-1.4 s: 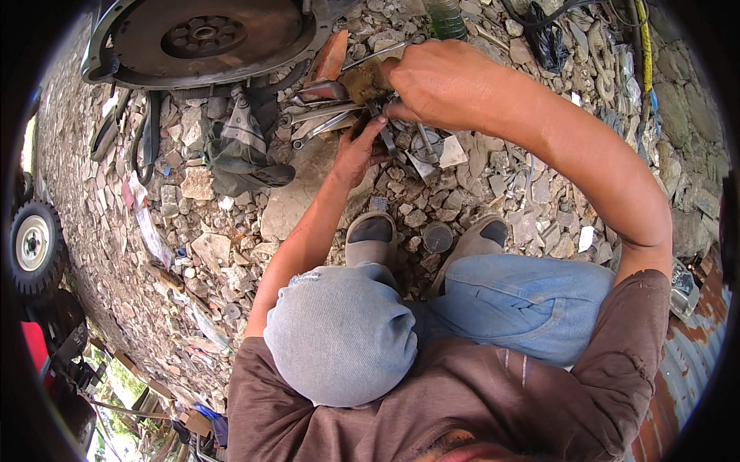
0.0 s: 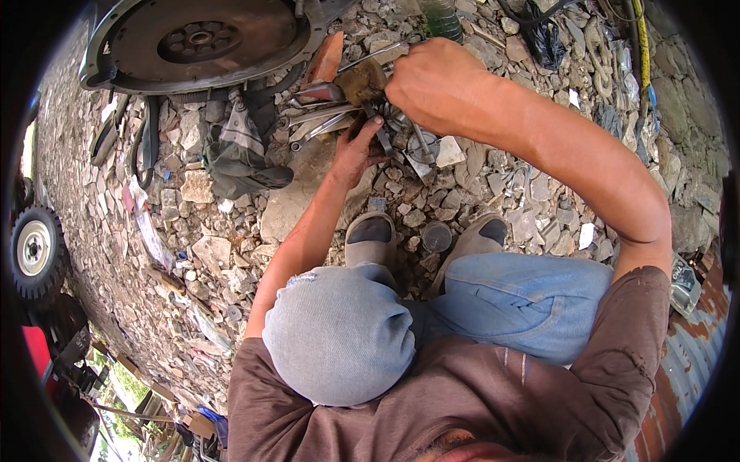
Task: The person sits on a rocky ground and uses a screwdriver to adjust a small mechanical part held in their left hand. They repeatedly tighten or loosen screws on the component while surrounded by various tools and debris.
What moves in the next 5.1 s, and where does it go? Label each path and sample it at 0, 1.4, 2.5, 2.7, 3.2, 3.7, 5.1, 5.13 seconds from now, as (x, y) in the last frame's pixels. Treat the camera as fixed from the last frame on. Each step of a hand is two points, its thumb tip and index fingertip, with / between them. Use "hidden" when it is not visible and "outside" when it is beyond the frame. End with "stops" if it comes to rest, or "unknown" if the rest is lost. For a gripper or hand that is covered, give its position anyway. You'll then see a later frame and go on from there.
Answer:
black-handled screwdriver: hidden hidden hidden (409, 96) (472, 102) (419, 77) (398, 66) (401, 68)
right hand: (412, 98)/(418, 93) (410, 100)/(405, 89) (424, 98)/(419, 86) (438, 91)/(431, 75) (471, 114)/(476, 101) (418, 93)/(415, 74) (404, 69)/(389, 74) (400, 76)/(384, 80)

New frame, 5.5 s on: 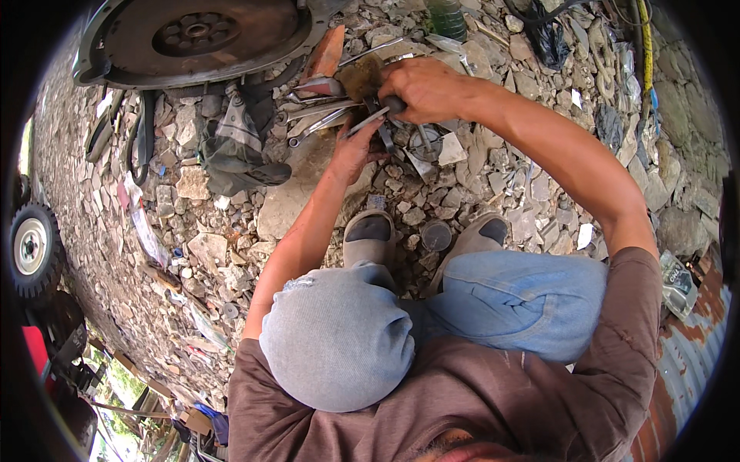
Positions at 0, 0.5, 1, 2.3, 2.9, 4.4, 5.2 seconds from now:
black-handled screwdriver: (388, 107) (378, 123) (367, 123) (493, 119) (471, 139) (419, 80) (414, 74)
left hand: (379, 117)/(371, 111) (375, 117)/(364, 109) (378, 121)/(372, 110) (361, 116)/(366, 116) (363, 116)/(366, 115) (376, 116)/(367, 114) (380, 116)/(369, 112)
right hand: (398, 114)/(390, 100) (394, 106)/(393, 101) (384, 113)/(390, 104) (491, 134)/(485, 125) (477, 150)/(471, 135) (439, 74)/(446, 65) (433, 62)/(445, 58)

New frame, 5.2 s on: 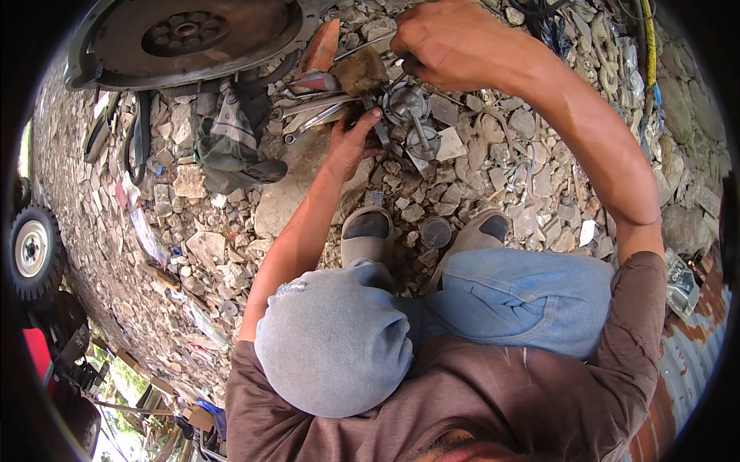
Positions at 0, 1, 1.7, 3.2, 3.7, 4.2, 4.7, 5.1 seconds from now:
black-handled screwdriver: (408, 67) hidden hidden hidden hidden (400, 97) hidden hidden
right hand: (427, 55)/(440, 50) (398, 60)/(403, 55) (407, 55)/(415, 45) (412, 63)/(416, 51) (398, 75)/(396, 53) (398, 80)/(398, 61) (413, 64)/(420, 56) (410, 65)/(419, 55)

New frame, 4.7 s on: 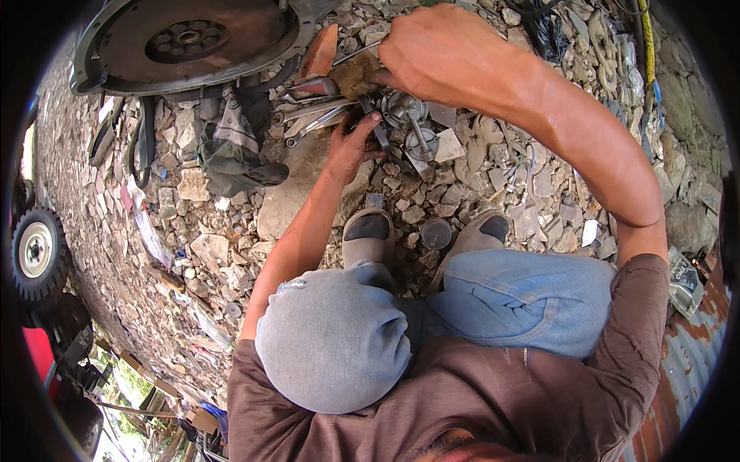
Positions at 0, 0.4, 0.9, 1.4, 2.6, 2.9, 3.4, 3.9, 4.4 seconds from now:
black-handled screwdriver: hidden hidden hidden (408, 66) (382, 79) (489, 64) (474, 133) (479, 131) (465, 70)
right hand: (407, 66)/(414, 58) (406, 67)/(414, 58) (411, 70)/(422, 61) (431, 56)/(441, 50) (399, 88)/(390, 69) (481, 93)/(481, 83) (480, 147)/(479, 136) (482, 144)/(483, 132) (478, 77)/(475, 66)

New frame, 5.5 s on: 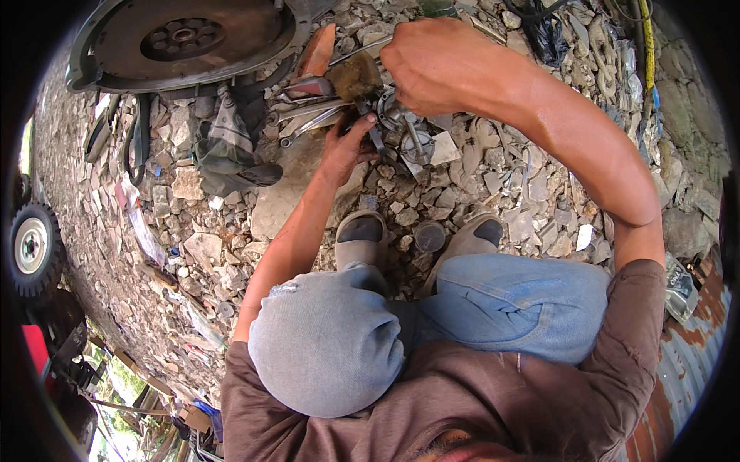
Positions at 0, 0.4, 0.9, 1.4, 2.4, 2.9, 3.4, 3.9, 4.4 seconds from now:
left hand: (370, 116)/(364, 115) (372, 116)/(365, 115) (373, 118)/(367, 114) (372, 118)/(366, 116) (372, 119)/(365, 113) (372, 116)/(364, 114) (373, 115)/(365, 112) (370, 113)/(352, 98) (373, 110)/(359, 97)
right hand: (416, 77)/(411, 67) (421, 61)/(436, 54) (421, 61)/(429, 53) (420, 61)/(428, 49) (420, 65)/(427, 54) (424, 71)/(413, 53) (422, 70)/(421, 62) (428, 78)/(438, 69) (428, 71)/(441, 70)

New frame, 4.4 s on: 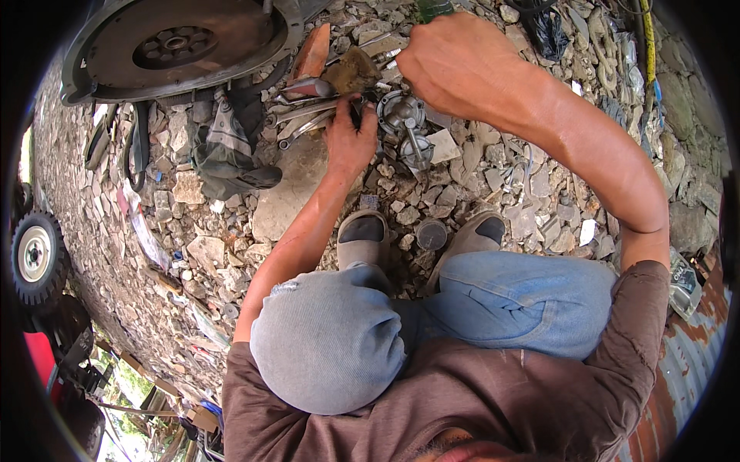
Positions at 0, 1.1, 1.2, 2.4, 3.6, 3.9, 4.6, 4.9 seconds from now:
black-handled screwdriver: hidden hidden hidden hidden (414, 83) (418, 78) (397, 78) (389, 80)
right hand: (424, 70)/(438, 69) (421, 67)/(435, 58) (423, 66)/(437, 57) (425, 62)/(436, 51) (433, 64)/(445, 57) (435, 62)/(451, 57) (403, 91)/(405, 67) (396, 96)/(410, 72)

